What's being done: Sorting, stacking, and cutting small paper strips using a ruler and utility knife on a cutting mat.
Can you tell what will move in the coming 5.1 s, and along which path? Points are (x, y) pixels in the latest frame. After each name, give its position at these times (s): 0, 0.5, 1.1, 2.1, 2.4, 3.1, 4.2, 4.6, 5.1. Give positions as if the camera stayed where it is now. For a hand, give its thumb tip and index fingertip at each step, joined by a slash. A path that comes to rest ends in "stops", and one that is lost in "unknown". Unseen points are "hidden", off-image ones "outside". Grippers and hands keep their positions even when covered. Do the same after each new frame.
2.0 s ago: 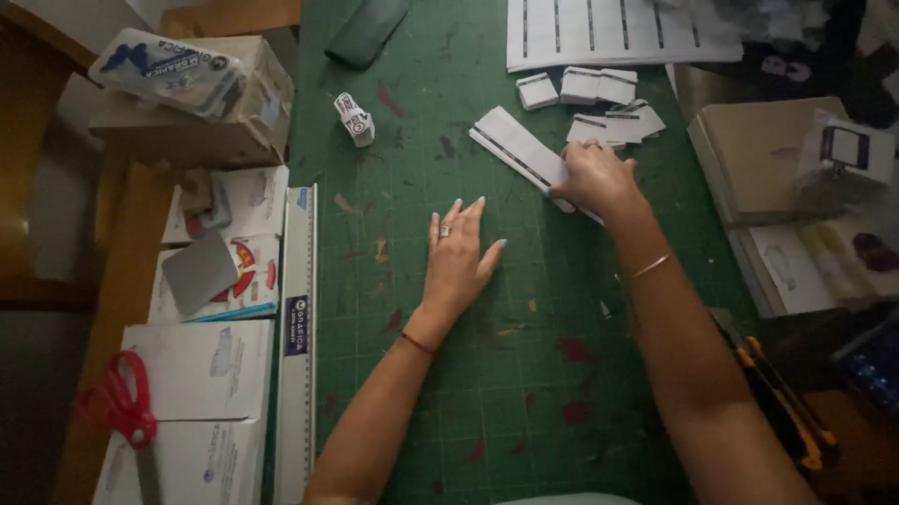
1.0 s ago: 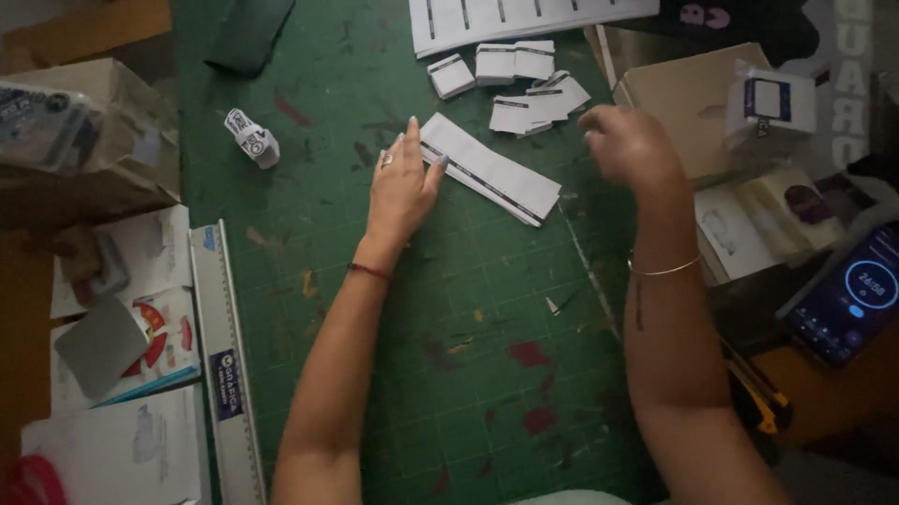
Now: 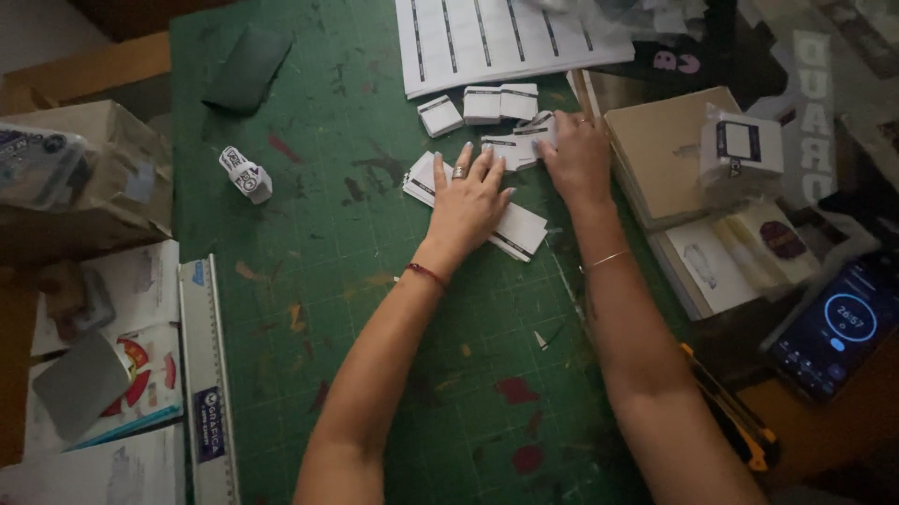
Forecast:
left hand: (514, 192)/(505, 159) (510, 178)/(486, 139) (500, 171)/(479, 135) (484, 177)/(466, 134) (485, 176)/(467, 132) (485, 175)/(465, 133) (481, 173)/(463, 136) (482, 174)/(465, 135) (481, 164)/(468, 120)
right hand: (539, 141)/(559, 111) (562, 127)/(562, 109) (557, 159)/(547, 156) (554, 171)/(542, 163) (558, 186)/(542, 164) (547, 190)/(527, 166) (529, 139)/(577, 83) (533, 138)/(575, 85) (578, 136)/(590, 93)

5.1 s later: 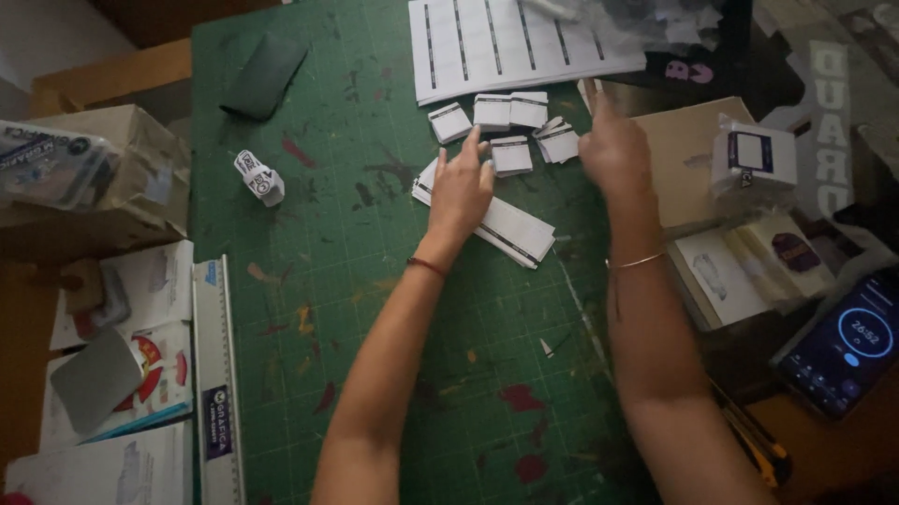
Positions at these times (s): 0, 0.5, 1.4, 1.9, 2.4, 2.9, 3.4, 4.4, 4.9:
left hand: (489, 170)/(477, 126) (515, 143)/(529, 101) (523, 158)/(551, 111) (542, 160)/(548, 113) (548, 159)/(544, 115) (536, 162)/(533, 115) (559, 192)/(566, 162) (495, 168)/(488, 131) (489, 171)/(469, 130)
right hand: (586, 144)/(600, 102) (580, 149)/(592, 108) (578, 134)/(589, 85) (570, 138)/(588, 99) (576, 139)/(599, 102) (586, 134)/(597, 89) (561, 132)/(557, 90) (586, 120)/(585, 83) (577, 132)/(586, 94)

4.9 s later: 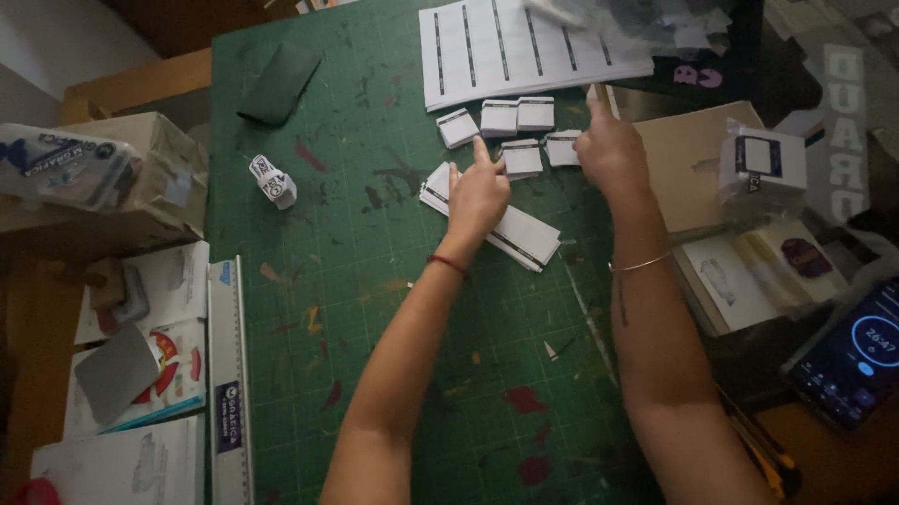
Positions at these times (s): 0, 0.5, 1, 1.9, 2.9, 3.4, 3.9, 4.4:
bunch of printed paper strips: hidden hidden hidden hidden hidden (488, 221) (484, 250) (484, 252)
left hand: (495, 176)/(476, 136) (488, 193)/(500, 177) (492, 192)/(507, 182) (396, 226)/(404, 199) (419, 229)/(417, 201) (448, 220)/(452, 172) (444, 241)/(450, 236) (443, 246)/(452, 242)
right hand: (583, 138)/(592, 100) (554, 172)/(541, 168) (567, 187)/(547, 187) (496, 216)/(514, 194) (500, 237)/(509, 194) (495, 224)/(496, 210) (508, 226)/(530, 211) (518, 219)/(524, 208)

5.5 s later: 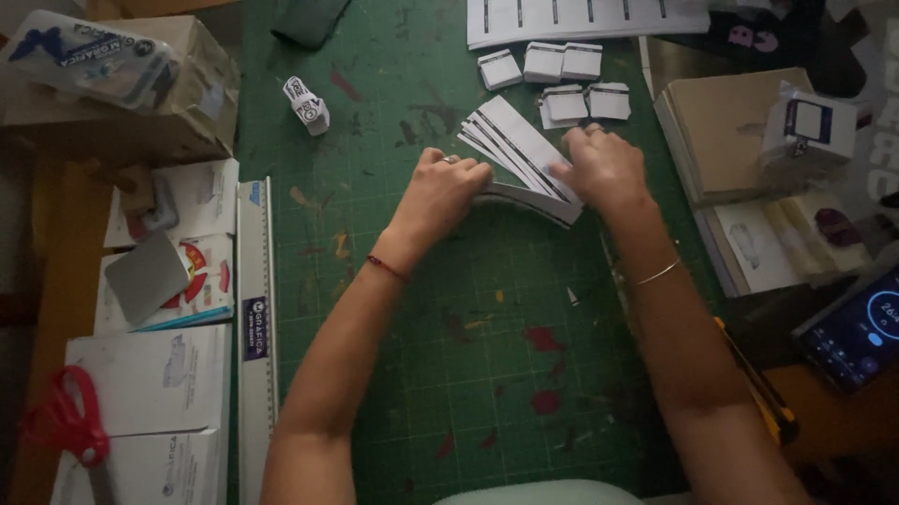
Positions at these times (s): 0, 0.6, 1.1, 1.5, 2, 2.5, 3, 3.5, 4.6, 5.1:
bunch of printed paper strips: (517, 196) (467, 246) (490, 311) (489, 313) (488, 315) (489, 313) (479, 315) (479, 317) (485, 337) (495, 332)
left hand: (477, 180)/(481, 183) (426, 247)/(429, 247) (446, 314)/(454, 309) (454, 320)/(459, 315) (458, 322)/(459, 317) (464, 320)/(463, 315) (464, 322)/(466, 317) (464, 325)/(464, 319) (456, 343)/(459, 320) (402, 347)/(421, 325)
right hand: (550, 169)/(565, 152) (512, 246)/(506, 244) (606, 333)/(618, 268) (555, 359)/(574, 289) (558, 354)/(576, 288) (544, 357)/(570, 291) (535, 360)/(557, 294) (544, 351)/(568, 293) (563, 329)/(562, 323) (583, 324)/(579, 317)

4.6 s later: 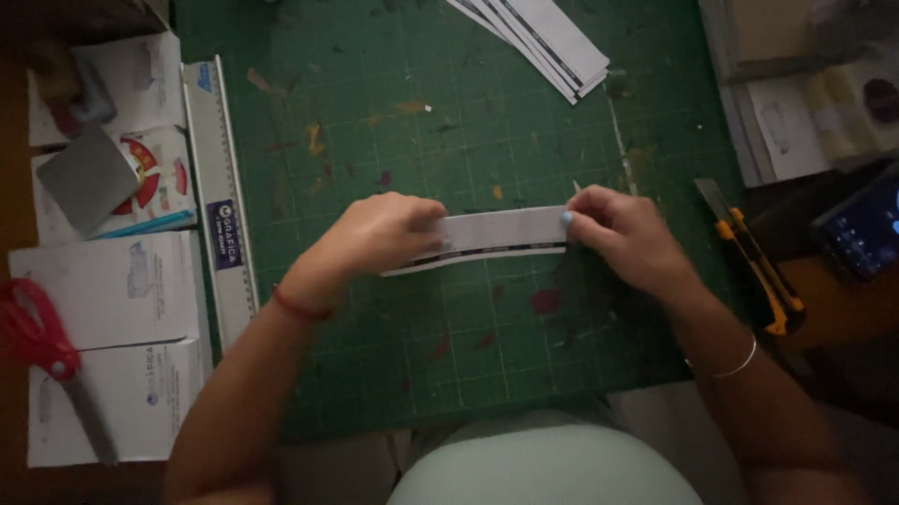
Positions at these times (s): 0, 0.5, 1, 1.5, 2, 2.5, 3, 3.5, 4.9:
bunch of printed paper strips: (478, 236) (489, 230) (487, 195) (482, 207) (481, 202) (483, 201) (478, 205) (475, 211) (458, 210)
left hand: (447, 241)/(450, 219) (387, 246)/(406, 223) (380, 223)/(386, 210) (382, 236)/(389, 220) (385, 233)/(393, 209) (386, 226)/(394, 219) (384, 226)/(393, 220) (378, 226)/(389, 218) (373, 224)/(364, 245)
right hand: (564, 224)/(562, 219) (585, 219)/(580, 213) (597, 199)/(600, 193) (576, 215)/(569, 190) (573, 211)/(563, 194) (574, 205)/(560, 191) (573, 202)/(554, 186) (575, 202)/(564, 187) (541, 185)/(546, 193)

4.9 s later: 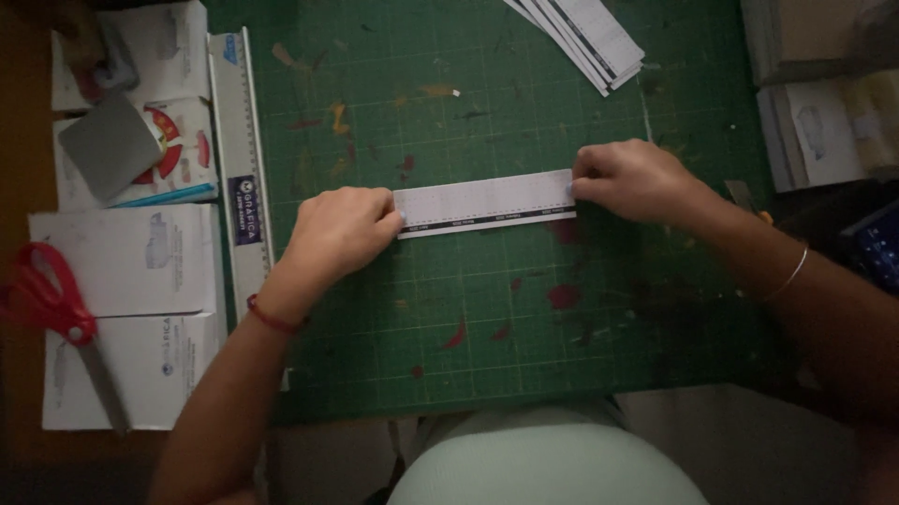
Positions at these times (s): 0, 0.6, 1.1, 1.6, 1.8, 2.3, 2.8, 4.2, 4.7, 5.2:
metal ruler with purple label: (244, 210) (245, 215) (256, 214) (419, 161) (466, 167) (477, 162) (479, 150) (485, 144) stops
bunch of printed paper strips: (486, 202) (488, 196) (489, 183) (468, 174) (459, 173) stops
left hand: (400, 211)/(389, 231) (270, 205)/(226, 192) (277, 192)/(220, 170) (446, 162)/(392, 117) (493, 150)/(437, 95) (493, 150)/(451, 97) (450, 201)/(464, 139) (481, 214)/(472, 148) stops
right hand: (573, 181)/(577, 190) (571, 171)/(573, 179) (568, 161)/(577, 172) (543, 155)/(556, 161) (532, 152)/(543, 158) (531, 149)/(542, 156) (535, 151)/(542, 159) stops

